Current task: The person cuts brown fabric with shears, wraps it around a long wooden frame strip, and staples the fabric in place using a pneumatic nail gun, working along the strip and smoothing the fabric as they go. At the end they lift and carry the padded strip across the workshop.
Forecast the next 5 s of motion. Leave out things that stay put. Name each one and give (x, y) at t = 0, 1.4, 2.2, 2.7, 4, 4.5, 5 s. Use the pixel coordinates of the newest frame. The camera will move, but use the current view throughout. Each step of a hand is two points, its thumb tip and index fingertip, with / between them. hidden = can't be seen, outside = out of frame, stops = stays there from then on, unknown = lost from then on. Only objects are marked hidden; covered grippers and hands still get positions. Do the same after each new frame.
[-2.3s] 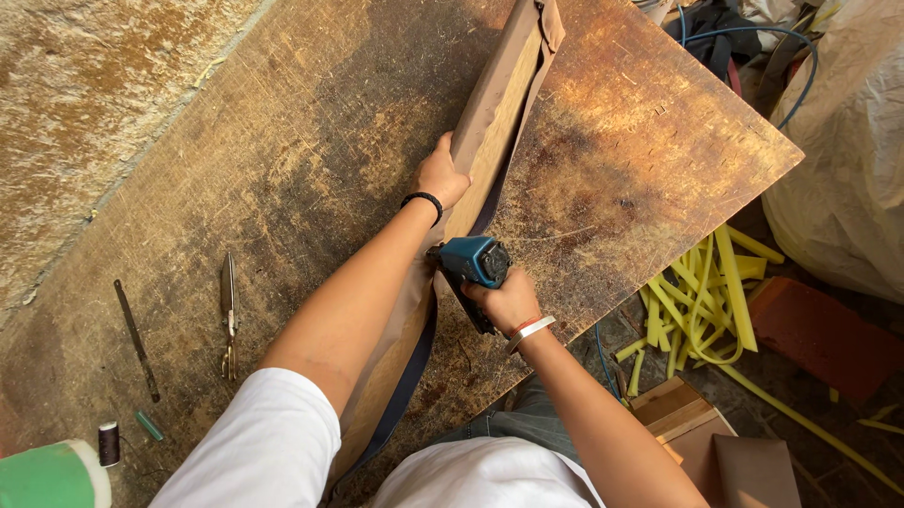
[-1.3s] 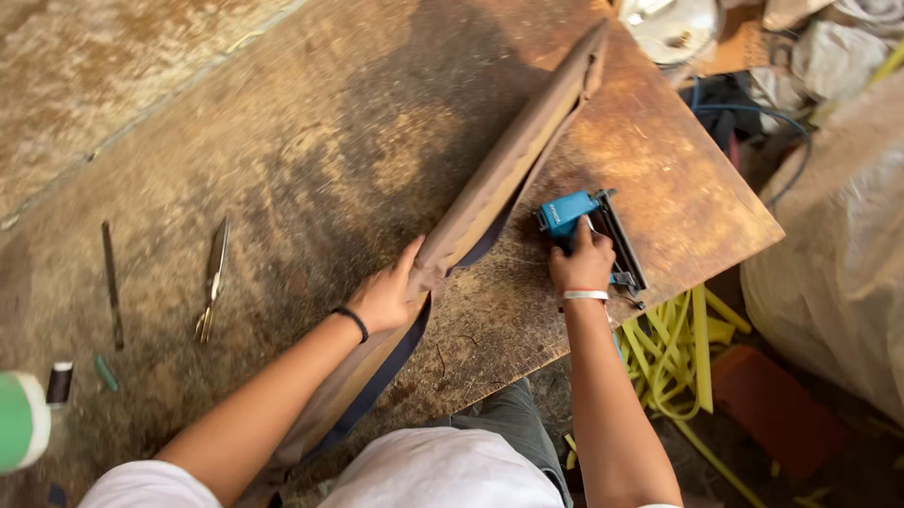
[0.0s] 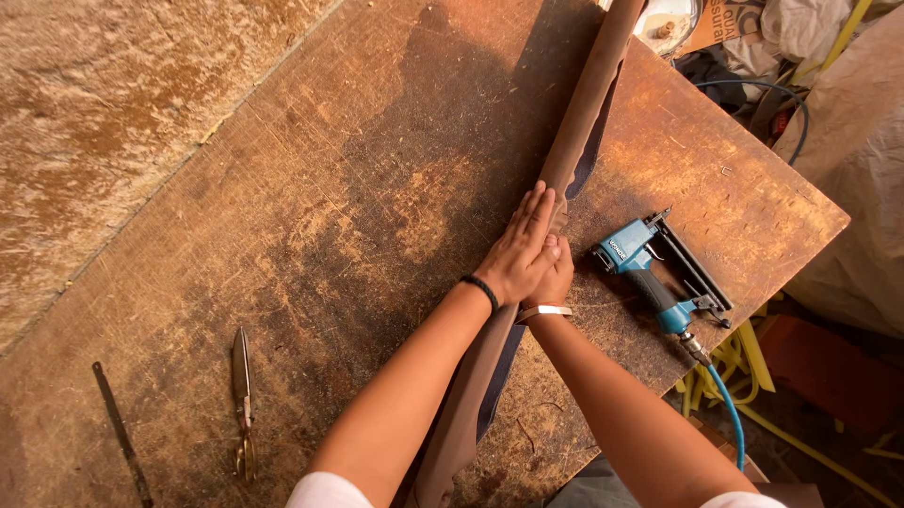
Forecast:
long wooden strip wrapped in brown fabric: (516, 282) (478, 290) (482, 306) (464, 392) (469, 326) (467, 329) (459, 352)
blue pneumatic staple gun: (657, 271) (561, 277) (620, 281) (620, 281) (613, 269) (534, 341) (515, 388)
left hand: (554, 244)/(543, 189) (490, 269)/(477, 200) (493, 323)/(468, 263) (438, 454)/(434, 398) (464, 350)/(448, 285) stops
right hand: (547, 230)/(535, 239) (542, 277)/(549, 284) (524, 316)/(520, 307) (515, 316)/(500, 326) (597, 277)/(625, 244) (521, 332)/(527, 334) (504, 380)/(513, 371)

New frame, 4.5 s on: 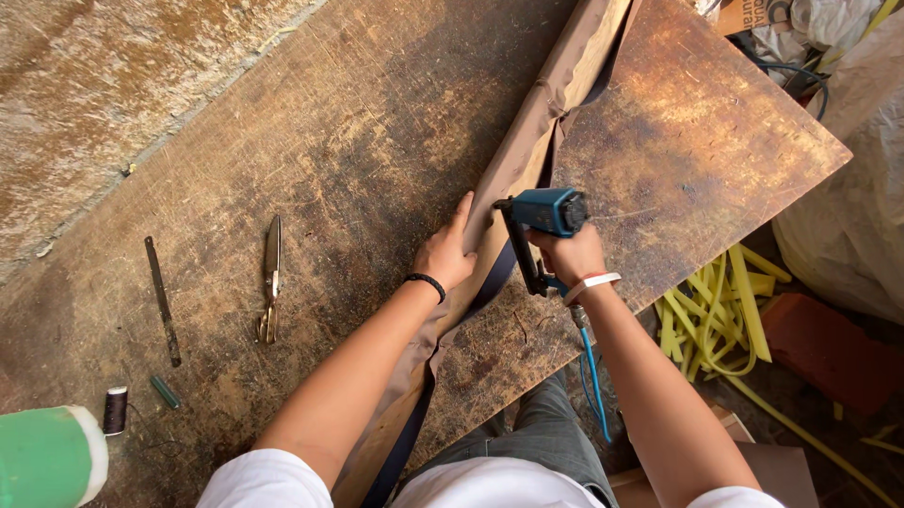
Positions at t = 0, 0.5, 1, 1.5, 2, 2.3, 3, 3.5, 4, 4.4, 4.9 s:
long wooden strip wrapped in brown fabric: (480, 247) (470, 269) (458, 276) (383, 311) (383, 311) (383, 311) (383, 311) (383, 311) (383, 311) (399, 291) (457, 300)
blue pneumatic staple gun: (541, 229) (519, 271) (523, 313) (391, 241) (211, 339) (203, 386) (215, 406) (341, 330) (464, 250) (562, 231) (576, 254)
small green strip of staples: (164, 391) (164, 391) (164, 391) (164, 391) (164, 391) (164, 391) (188, 393) hidden hidden hidden hidden
left hand: (471, 257)/(464, 192) (471, 257)/(463, 193) (465, 245)/(438, 202) (376, 279)/(358, 265) (196, 399)/(192, 404) (184, 366)/(176, 358) (205, 384)/(209, 370) (259, 372)/(284, 353) (428, 267)/(457, 286) (398, 311)/(367, 285) (451, 348)/(436, 289)
right hand: (530, 235)/(535, 239) (510, 278)/(519, 274) (510, 309)/(515, 308) (400, 224)/(391, 235) (238, 302)/(240, 310) (232, 350)/(235, 352) (244, 374)/(250, 365) (371, 297)/(357, 291) (462, 247)/(455, 251) (547, 252)/(552, 215) (508, 240)/(493, 251)

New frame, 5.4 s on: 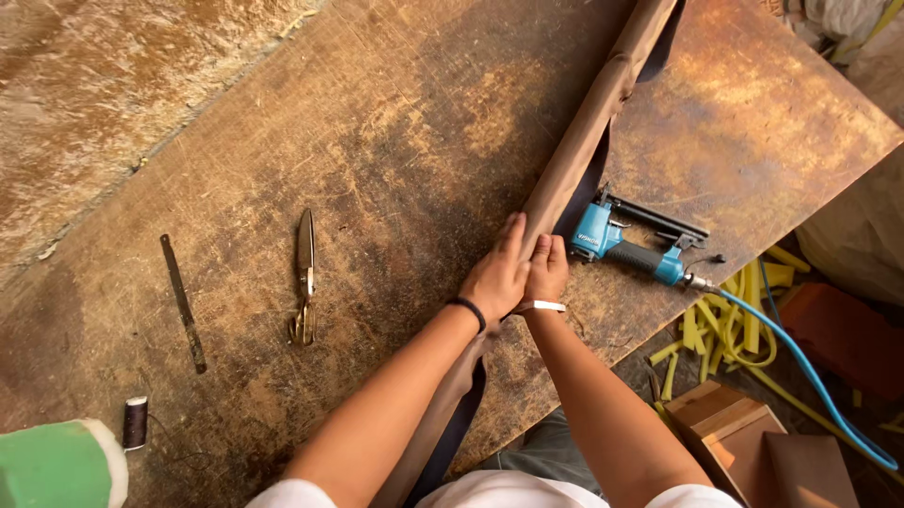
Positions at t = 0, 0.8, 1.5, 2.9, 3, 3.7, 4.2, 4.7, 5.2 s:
long wooden strip wrapped in brown fabric: (530, 247) (510, 263) (488, 305) (504, 298) (501, 302) (516, 252) (501, 253) stops
blue pneumatic staple gun: (633, 240) (563, 235) (544, 289) (634, 262) (634, 262) (634, 262) (595, 243) (533, 275) (515, 305)
left hand: (526, 263)/(516, 207) (494, 266)/(488, 198) (480, 333)/(471, 259) (484, 348)/(476, 296) (477, 337)/(477, 297) (498, 300)/(487, 245) (481, 286)/(467, 229) (478, 293)/(471, 226) (472, 310)/(465, 232)
right hand: (540, 227)/(531, 240) (557, 254)/(578, 247) (536, 309)/(560, 302) (540, 261)/(528, 269) (543, 260)/(530, 268) (531, 255)/(534, 260) (580, 271)/(594, 249) (527, 298)/(555, 296) (522, 326)/(538, 310)

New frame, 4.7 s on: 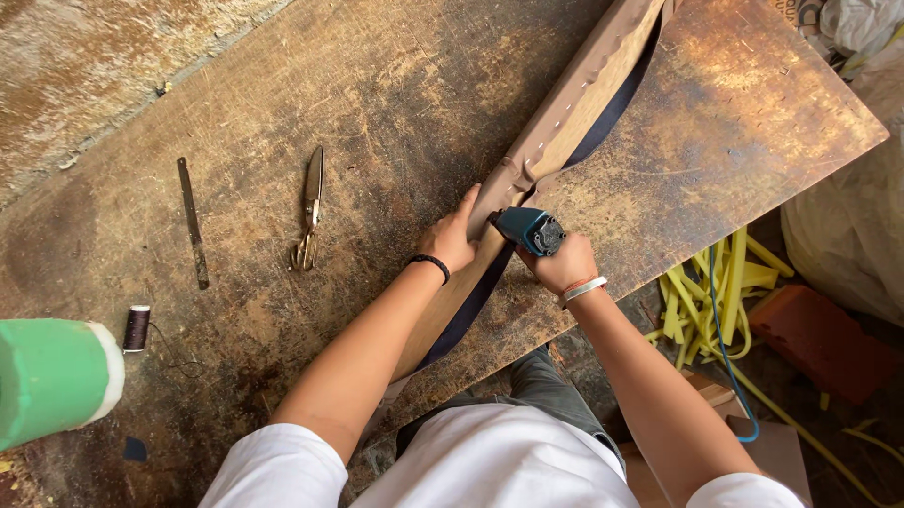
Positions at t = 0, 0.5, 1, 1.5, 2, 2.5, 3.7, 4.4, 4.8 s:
long wooden strip wrapped in brown fabric: (497, 209) (498, 211) (533, 186) (477, 297) (494, 275) (498, 236) (486, 242) (453, 288) (446, 297)
blue pneumatic staple gun: (528, 231) (508, 257) (638, 225) (638, 225) (638, 225) (638, 225) (517, 274) (455, 337) (437, 361)
left hand: (475, 246)/(475, 180) (467, 260)/(469, 186) (516, 223)/(506, 168) (426, 369)/(431, 324) (500, 296)/(494, 246) (474, 267)/(475, 205) (457, 304)/(448, 243) (429, 336)/(424, 270) (402, 370)/(407, 303)
right hand: (520, 253)/(547, 256) (512, 277)/(529, 265) (532, 243)/(530, 250) (532, 255)/(516, 254) (529, 250)/(517, 258) (552, 250)/(575, 229) (505, 287)/(525, 279) (454, 350)/(481, 351) (449, 372)/(467, 362)

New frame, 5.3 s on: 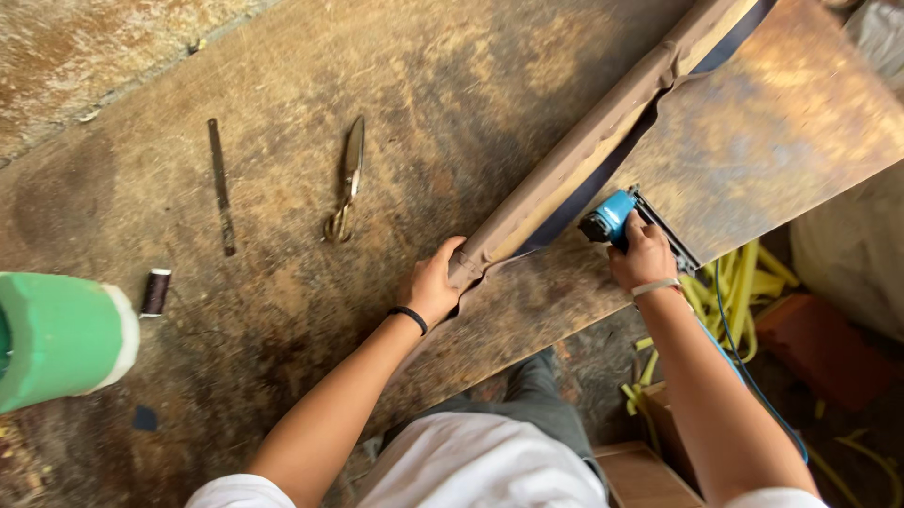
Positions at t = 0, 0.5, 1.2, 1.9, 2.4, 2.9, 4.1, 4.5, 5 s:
long wooden strip wrapped in brown fabric: (572, 169) (561, 214) (550, 234) (555, 208) (554, 210) (552, 212) (544, 254) (547, 245) (607, 159)
blue pneumatic staple gun: (629, 229) (659, 224) (659, 224) (659, 220) (576, 271) (538, 294) (673, 239) stops
left hand: (458, 284)/(458, 240) (503, 309)/(502, 242) (534, 272)/(531, 222) (509, 270)/(510, 210) (505, 277)/(509, 211) (486, 294)/(500, 220) (472, 376)/(471, 311) (476, 347)/(473, 298) (499, 289)/(500, 237)
right hand: (609, 247)/(627, 210) (549, 253)/(532, 258) (560, 245)/(544, 247) (642, 246)/(661, 193) (562, 290)/(577, 286) (534, 319)/(556, 326) (551, 281)/(543, 287) (549, 280)/(536, 283) (523, 260)/(515, 265)

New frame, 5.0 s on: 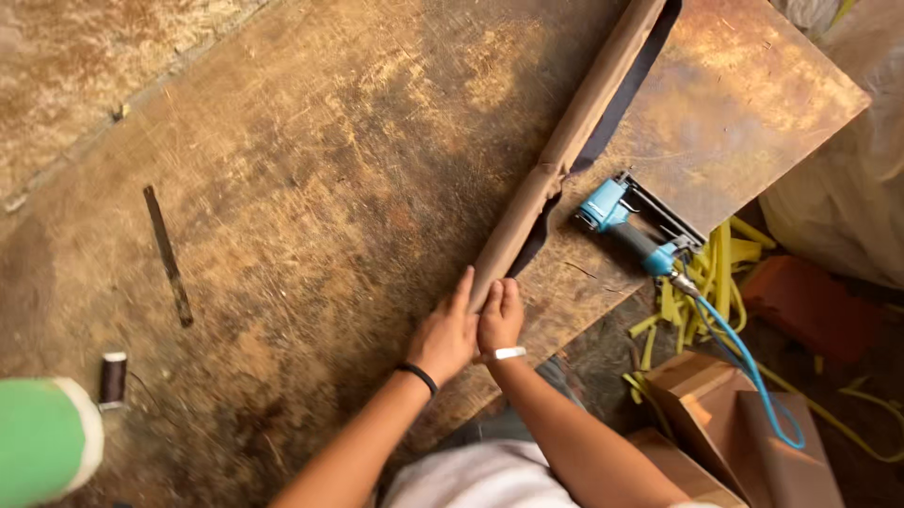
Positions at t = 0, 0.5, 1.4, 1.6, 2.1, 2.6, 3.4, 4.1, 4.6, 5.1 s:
long wooden strip wrapped in brown fabric: (558, 162) (536, 205) (526, 233) (517, 238) (515, 249) (560, 135) (584, 73) (587, 230) outside outside
blue pneumatic staple gun: (636, 226) (605, 203) (502, 352) (484, 372) (469, 414) (649, 180) (668, 193) stops
left hand: (472, 311)/(463, 259) (475, 317)/(465, 259) (457, 354)/(445, 306) (449, 375)/(435, 316) (443, 412)/(427, 342) (399, 395)/(385, 349) (368, 425)/(344, 377) (393, 487)/(372, 471) outside outside
right hand: (493, 275)/(486, 282) (606, 234)/(628, 194) (505, 366)/(524, 351) (496, 389)/(510, 370) (496, 427)/(490, 397) (626, 199)/(644, 154) (585, 102)/(546, 104) (606, 280)/(578, 244) outside outside

